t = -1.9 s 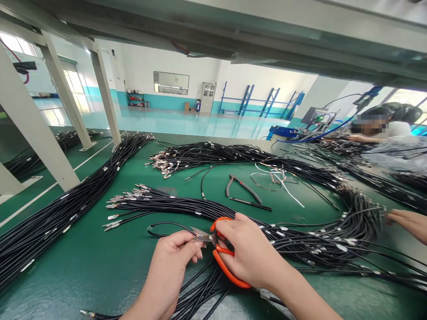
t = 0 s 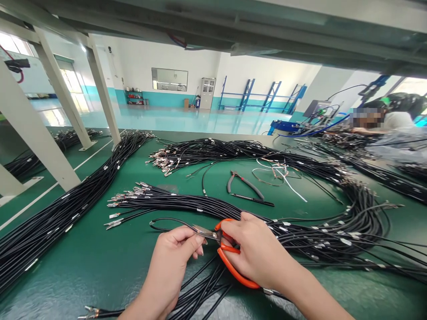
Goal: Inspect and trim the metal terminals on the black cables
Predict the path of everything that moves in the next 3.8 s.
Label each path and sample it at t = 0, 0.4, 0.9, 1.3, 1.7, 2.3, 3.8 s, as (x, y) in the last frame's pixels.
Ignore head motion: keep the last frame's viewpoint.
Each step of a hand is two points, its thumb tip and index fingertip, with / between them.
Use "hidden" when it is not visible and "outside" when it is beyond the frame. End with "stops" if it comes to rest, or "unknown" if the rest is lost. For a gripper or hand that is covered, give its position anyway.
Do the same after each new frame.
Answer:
orange-handled scissors: (225, 246) (226, 246) (223, 245) (227, 235) (233, 236) (233, 234) (243, 196)
black cable with metal terminal: (162, 220) (162, 219) (162, 217) (161, 220) (153, 230) (152, 252) (207, 234)
left hand: (204, 236)/(199, 251) (204, 237)/(199, 251) (204, 232)/(199, 245) (205, 229)/(203, 240) (198, 238)/(205, 227) (212, 240)/(205, 227) (204, 231)/(203, 231)
right hand: (229, 241)/(231, 246) (229, 240)/(232, 246) (219, 240)/(227, 247) (207, 232)/(213, 239) (213, 235)/(219, 242) (215, 233)/(220, 241) (235, 195)/(243, 199)

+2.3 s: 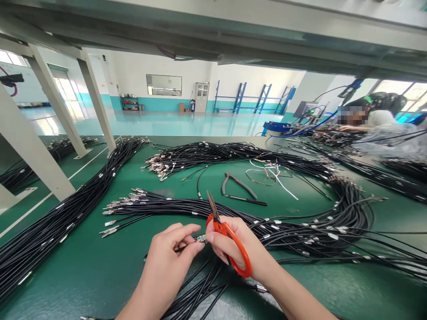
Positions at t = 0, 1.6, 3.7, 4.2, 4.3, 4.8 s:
orange-handled scissors: (223, 234) (235, 198) (186, 220) (187, 223) (190, 219) (209, 210)
black cable with metal terminal: (147, 256) (195, 244) hidden hidden hidden (119, 259)
left hand: (204, 241)/(199, 230) (195, 233)/(196, 233) unknown
right hand: (206, 234)/(212, 242) (226, 197)/(235, 200) (190, 226)/(193, 219) (190, 229)/(189, 219) (192, 226)/(191, 218) (199, 204)/(199, 201)

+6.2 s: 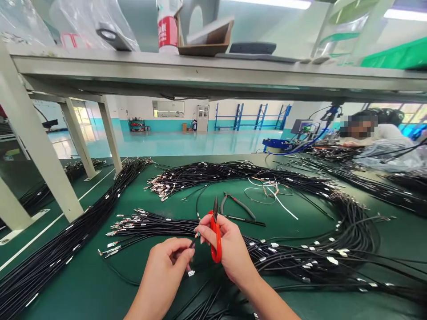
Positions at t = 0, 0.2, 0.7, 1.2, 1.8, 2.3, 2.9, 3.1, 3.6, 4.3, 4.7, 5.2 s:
orange-handled scissors: (216, 233) (214, 233) (205, 243) (205, 242) (204, 244) (203, 242) (204, 241) (205, 240) (204, 242) (204, 242) (207, 239) (197, 246)
black cable with metal terminal: (187, 249) (178, 247) (167, 251) (169, 251) (169, 253) (169, 254) (170, 251) (170, 252) (170, 253) (168, 254) (165, 247) (155, 252)
left hand: (195, 247)/(194, 249) (190, 243)/(188, 234) (182, 240)/(177, 262) (186, 242)/(185, 248) (188, 250)/(187, 255) (187, 248)/(187, 238) (187, 248)/(186, 244) (187, 249)/(186, 241) (187, 247)/(184, 243) (185, 248)/(183, 246) (193, 261)/(193, 260) (180, 248)/(183, 253)
right hand: (197, 226)/(199, 225) (196, 226)/(198, 226) (186, 238)/(190, 236) (188, 239)/(191, 235) (188, 237)/(189, 238) (186, 235)/(190, 233) (187, 234)/(190, 234) (187, 235)/(191, 233) (186, 240)/(189, 234) (185, 240)/(189, 235) (188, 233)/(191, 232) (180, 243)/(186, 241)

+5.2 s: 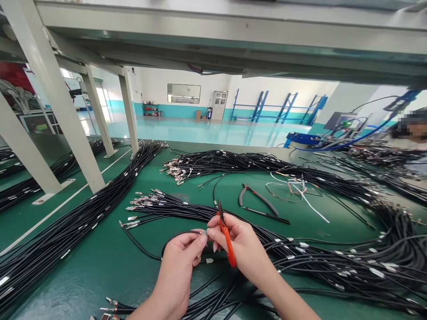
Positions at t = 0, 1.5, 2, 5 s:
orange-handled scissors: (225, 235) (244, 262) (243, 262) hidden
black cable with metal terminal: (179, 234) (183, 244) (183, 243) hidden
left hand: (208, 234)/(206, 239) (219, 254)/(221, 254) (219, 255)/(220, 258) unknown
right hand: (208, 229)/(211, 228) (228, 271)/(247, 259) (227, 271)/(250, 261) unknown

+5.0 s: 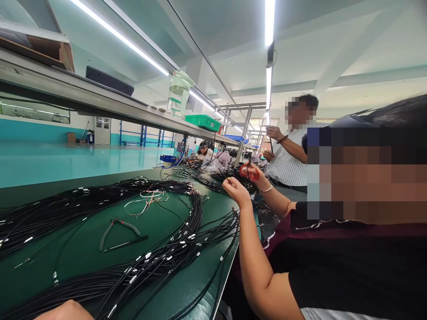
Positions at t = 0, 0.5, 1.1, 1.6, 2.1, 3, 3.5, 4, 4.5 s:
orange-handled scissors: hidden hidden outside outside outside outside outside outside (64, 293)

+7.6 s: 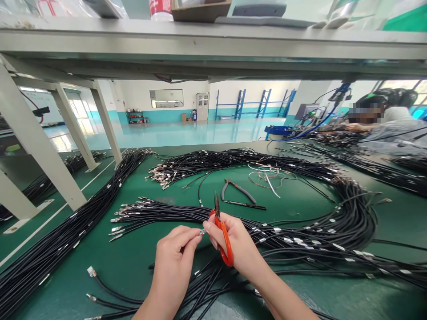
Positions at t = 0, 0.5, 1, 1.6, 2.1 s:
left hand: (200, 235)/(205, 229) (202, 237)/(202, 230) (205, 239)/(201, 232) (211, 241)/(206, 236) (209, 240)/(204, 236)

